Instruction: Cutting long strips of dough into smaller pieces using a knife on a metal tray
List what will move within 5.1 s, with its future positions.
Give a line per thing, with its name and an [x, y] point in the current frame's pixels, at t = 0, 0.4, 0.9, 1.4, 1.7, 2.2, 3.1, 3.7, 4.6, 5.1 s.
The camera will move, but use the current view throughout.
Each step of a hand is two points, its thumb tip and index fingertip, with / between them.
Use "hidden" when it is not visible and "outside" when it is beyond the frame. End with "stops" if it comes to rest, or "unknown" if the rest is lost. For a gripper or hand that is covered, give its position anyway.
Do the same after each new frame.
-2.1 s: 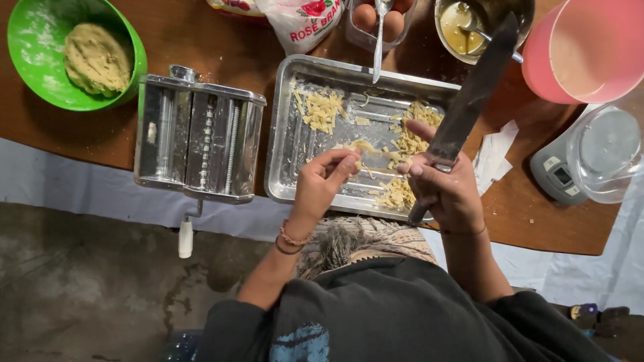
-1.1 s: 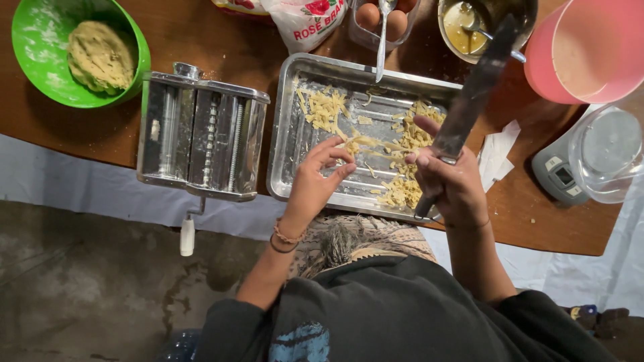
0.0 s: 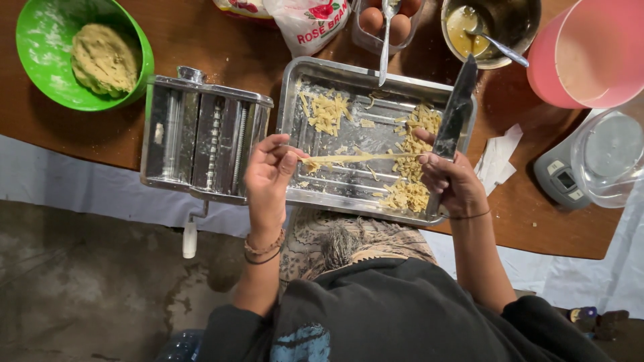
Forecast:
kitchen knife: [453, 131] [460, 130] [444, 130] [411, 137] [427, 135] [406, 138] [406, 139] [401, 128] [387, 136] [402, 127]
long dough strips: [358, 158] [344, 157] [365, 173] [368, 171] [373, 168] [367, 166] [373, 166] [374, 167] [372, 161] [374, 161]
left hand: [292, 154]/[285, 137] [257, 147]/[254, 133] [347, 163]/[345, 155] [366, 177]/[366, 166] [363, 171]/[367, 162] [353, 167]/[355, 156] [365, 171]/[369, 166] [365, 173]/[367, 170] [363, 165]/[367, 164] [361, 169]/[363, 169]
right hand: [428, 159]/[420, 132] [436, 162]/[427, 133] [412, 177]/[407, 147] [387, 182]/[381, 157] [400, 177]/[395, 152] [389, 172]/[384, 154] [391, 167]/[381, 150] [385, 163]/[376, 146] [375, 168]/[364, 150] [383, 163]/[370, 149]

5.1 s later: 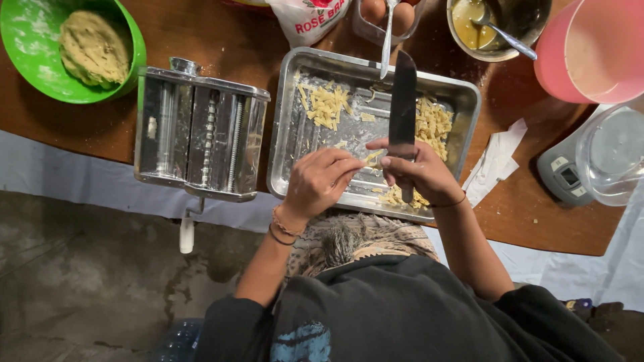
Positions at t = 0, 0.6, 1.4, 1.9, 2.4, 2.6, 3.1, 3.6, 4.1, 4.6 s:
kitchen knife: [402, 124] [400, 123] [394, 125] [395, 125] [395, 126] [397, 125] [392, 132] [389, 136] [325, 151] [330, 117]
long dough strips: [372, 159] [375, 161] [373, 158] [372, 159] [369, 159] [366, 157] [366, 157] [355, 152] [305, 159] [325, 143]
left hand: [359, 167]/[361, 167] [380, 176]/[376, 166] [379, 173]/[376, 167] [375, 169]/[374, 166] [360, 161]/[361, 160] [355, 159]/[352, 159] [341, 152]/[343, 152] [330, 145]/[329, 142] [331, 146]/[329, 142] [320, 137]/[317, 127]
right hand: [382, 161]/[369, 146] [381, 160]/[366, 138] [377, 163]/[361, 140] [377, 162]/[363, 141] [379, 161]/[365, 140] [380, 160]/[366, 140] [382, 160]/[374, 148] [405, 160]/[407, 136] [344, 159]/[334, 122] [352, 133]/[330, 125]

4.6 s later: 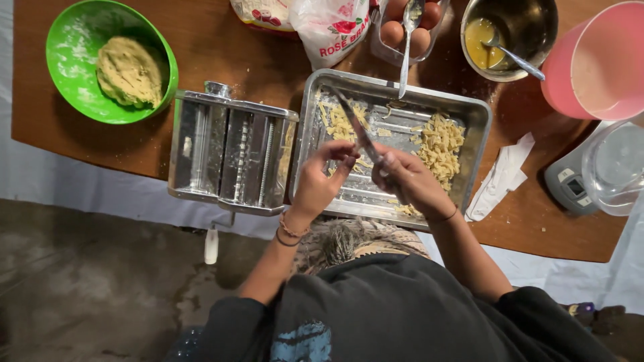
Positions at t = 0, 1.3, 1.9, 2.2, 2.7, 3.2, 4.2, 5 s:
kitchen knife: [364, 139] [350, 136] [359, 121] [360, 123] [365, 110] [371, 103] [380, 119] [372, 138]
left hand: [356, 157]/[354, 148] [353, 146]/[353, 138] [352, 136]/[357, 129] [353, 132]/[357, 129] [350, 130]/[355, 126] [347, 123]/[351, 121] [342, 148]/[345, 144] [343, 162]/[338, 157]
right hand: [385, 154]/[362, 146] [370, 148]/[361, 131] [380, 131]/[365, 115] [379, 131]/[364, 119] [383, 124]/[373, 99] [390, 116]/[371, 105] [367, 143]/[370, 135] [364, 160]/[365, 154]

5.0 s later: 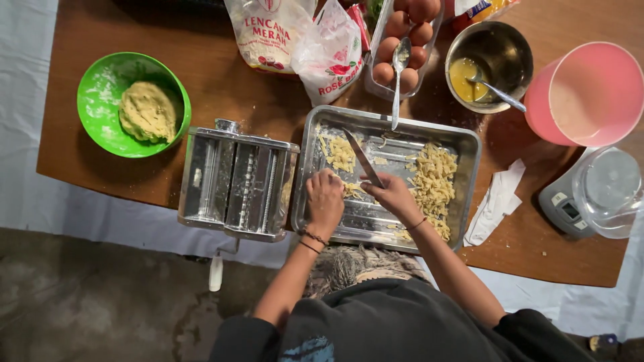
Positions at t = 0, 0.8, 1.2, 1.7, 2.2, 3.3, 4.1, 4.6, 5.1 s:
kitchen knife: [367, 168] [370, 166] [370, 165] [377, 163] [392, 142] [355, 166] [353, 160] [347, 160] [356, 156]
long dough strips: [348, 186] [348, 186] [350, 184] [351, 180] [372, 186] [362, 184] [358, 182] stops
left hand: [343, 190]/[337, 186] [343, 176]/[341, 175] [347, 173]/[344, 171] [345, 175]/[340, 167] [370, 188]/[374, 184] [355, 179]/[354, 178] [355, 168]/[359, 165] [354, 170]/[356, 168] [349, 172]/[356, 168]
right hand: [360, 188]/[361, 182] [353, 185]/[355, 180] [355, 184]/[356, 183] [358, 179]/[361, 183] [371, 166]/[372, 172] [369, 169]/[358, 161] [369, 168]/[355, 158] [364, 170]/[353, 160] [375, 165]/[359, 154]

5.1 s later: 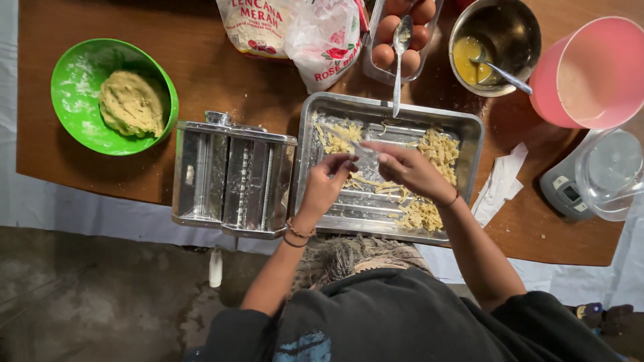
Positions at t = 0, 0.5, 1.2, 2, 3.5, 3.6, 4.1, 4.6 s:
kitchen knife: [358, 147] [350, 164] [351, 166] [349, 167] [364, 147] [362, 143] [345, 167] [347, 150]
left hand: [351, 164]/[358, 159] [354, 174]/[354, 160] [352, 171]/[352, 155] [355, 168]/[357, 157] [366, 175]/[366, 167] [363, 171]/[365, 164] [356, 169]/[355, 166] [356, 165]/[358, 162]
right hand: [378, 156]/[362, 145] [367, 171]/[357, 151] [369, 174]/[361, 144] [368, 175]/[360, 149] [385, 152]/[367, 149] [385, 149]/[366, 146] [369, 170]/[359, 154] [363, 158]/[357, 144]

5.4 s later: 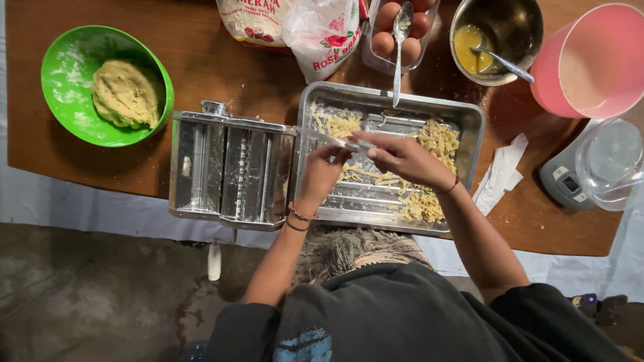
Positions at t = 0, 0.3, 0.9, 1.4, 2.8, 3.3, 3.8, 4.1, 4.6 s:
kitchen knife: [347, 145] [348, 151] [366, 137] [352, 152] [360, 124] [350, 153] [349, 143] [353, 148] [359, 146]
right hand: [368, 149]/[353, 134] [371, 156]/[357, 145] [387, 146]/[372, 132] [372, 157]/[359, 143] [386, 139]/[369, 126] [371, 159]/[358, 143] [366, 152]/[354, 138] [372, 153]/[356, 137] [377, 152]/[362, 143]

